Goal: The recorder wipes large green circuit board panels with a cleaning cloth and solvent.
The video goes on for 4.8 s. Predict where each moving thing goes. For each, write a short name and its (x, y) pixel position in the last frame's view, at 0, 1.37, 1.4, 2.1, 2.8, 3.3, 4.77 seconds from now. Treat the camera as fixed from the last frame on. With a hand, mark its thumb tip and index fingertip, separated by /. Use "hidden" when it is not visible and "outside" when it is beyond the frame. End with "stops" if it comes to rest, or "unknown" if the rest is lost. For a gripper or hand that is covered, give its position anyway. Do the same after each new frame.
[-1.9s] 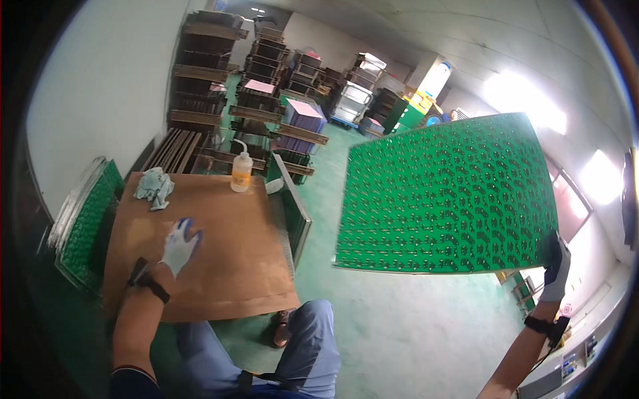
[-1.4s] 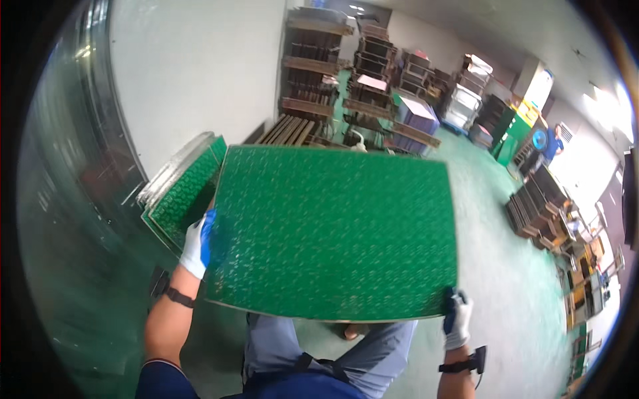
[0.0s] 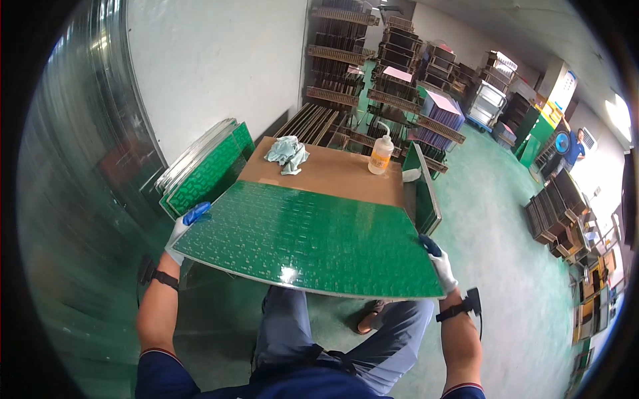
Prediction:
pale blue cleaning cloth: (288, 154) (288, 154) (285, 154) (275, 155) (332, 192) (323, 189) (251, 187)
left hand: (201, 218)/(204, 205) (285, 158)/(281, 129) (288, 158)/(284, 129) (280, 151)/(278, 141) (339, 198)/(341, 183) (336, 196)/(332, 192) (259, 190)/(256, 177)
right hand: (421, 250)/(419, 237) (347, 239)/(358, 217) (346, 240)/(356, 217) (349, 241)/(358, 217) (345, 242)/(354, 220) (348, 242)/(358, 219) (342, 242)/(352, 223)

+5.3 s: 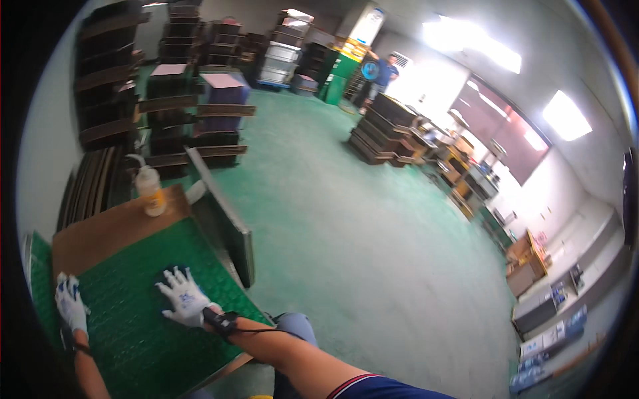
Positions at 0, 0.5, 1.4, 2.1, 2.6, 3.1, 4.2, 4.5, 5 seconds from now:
pale blue cleaning cloth: (68, 289) (77, 281) (101, 262) (102, 271) (75, 283) (68, 300) (62, 292) (116, 256) (75, 276)
right hand: (168, 312)/(163, 283) (161, 314)/(157, 283) (181, 303)/(177, 270) (169, 316)/(165, 283) (178, 307)/(173, 274) (178, 306)/(170, 272) (181, 304)/(172, 269) (186, 307)/(177, 273) (180, 306)/(173, 273)

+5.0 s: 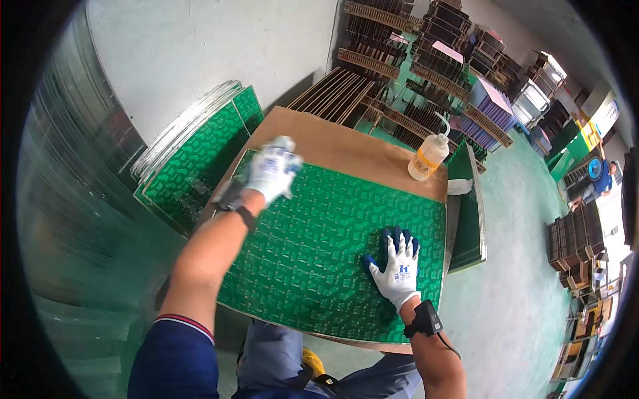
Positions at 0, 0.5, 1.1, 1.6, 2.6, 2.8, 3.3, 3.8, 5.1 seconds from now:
pale blue cleaning cloth: (283, 158) (275, 163) (251, 183) (277, 187) (244, 189) (249, 176) (245, 176) (197, 190) (221, 216)
left hand: (293, 160)/(293, 147) (287, 176)/(285, 169) (259, 192)/(262, 181) (283, 198)/(282, 193) (248, 184)/(250, 164) (250, 190)/(250, 169) (241, 187)/(250, 180) (199, 190)/(205, 178) (219, 224)/(231, 212)
right hand: (369, 262)/(389, 233) (369, 262)/(392, 234) (369, 258)/(392, 232) (376, 259)/(399, 233) (368, 260)/(392, 233) (371, 260)/(393, 233) (368, 262)/(390, 234) (337, 258)/(359, 232) (368, 262)/(389, 235)

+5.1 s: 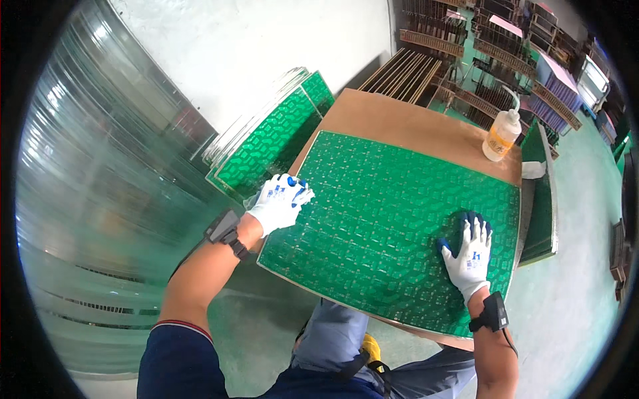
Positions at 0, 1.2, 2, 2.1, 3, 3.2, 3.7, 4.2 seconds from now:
pale blue cleaning cloth: (299, 195) (321, 192) (390, 200) (394, 189) (338, 206) (396, 212) (313, 183) (323, 184)
left hand: (296, 202)/(309, 191) (326, 194)/(339, 191) (388, 212)/(405, 207) (389, 206)/(409, 195) (328, 240)/(357, 210) (396, 233)/(409, 221) (322, 185)/(324, 180) (324, 190)/(330, 171)

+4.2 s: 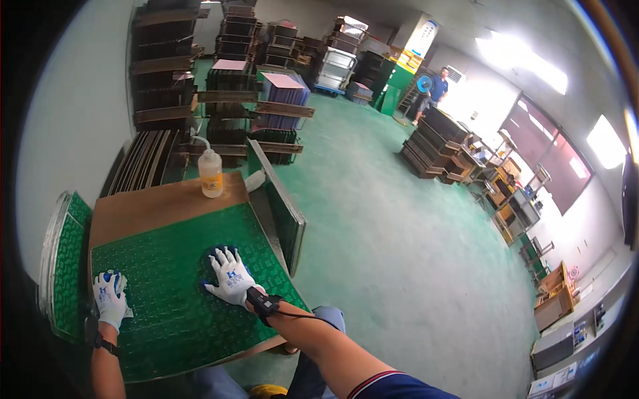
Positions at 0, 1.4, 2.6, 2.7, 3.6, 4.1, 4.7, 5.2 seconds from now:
pale blue cleaning cloth: (116, 294) (115, 318) (122, 317) (124, 318) (162, 280) (116, 296) (142, 296) (115, 298)
left hand: (119, 298)/(113, 280) (118, 320)/(111, 300) (128, 322)/(124, 305) (133, 322)/(128, 305) (171, 286)/(174, 277) (122, 292)/(122, 286) (144, 301)/(139, 283) (115, 298)/(110, 278)
right hand: (207, 285)/(214, 255) (208, 282)/(215, 254) (221, 277)/(226, 248) (222, 277)/(226, 247) (221, 280)/(224, 250) (218, 279)/(220, 248) (210, 285)/(215, 257) (207, 285)/(211, 257)

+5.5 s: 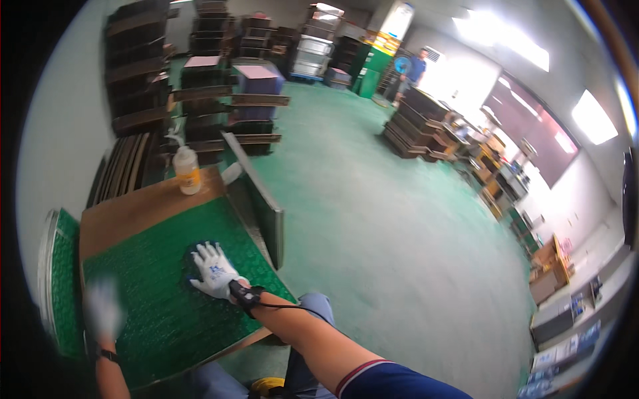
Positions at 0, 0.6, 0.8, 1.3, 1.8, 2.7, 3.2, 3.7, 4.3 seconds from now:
pale blue cleaning cloth: (106, 304) (164, 246) (143, 265) (96, 289) (166, 267) (156, 288) (158, 299) (122, 294) (132, 324)
left hand: (109, 302)/(100, 282) (175, 240)/(174, 239) (155, 264)/(158, 255) (105, 279)/(102, 266) (177, 271)/(178, 255) (169, 293)/(167, 274) (176, 296)/(172, 275) (124, 292)/(123, 283) (139, 323)/(131, 305)
right hand: (192, 281)/(195, 253) (205, 282)/(204, 250) (204, 276)/(207, 246) (191, 289)/(192, 260) (199, 281)/(202, 251) (193, 281)/(195, 252) (197, 282)/(198, 255) (207, 277)/(209, 248) (196, 286)/(198, 256)

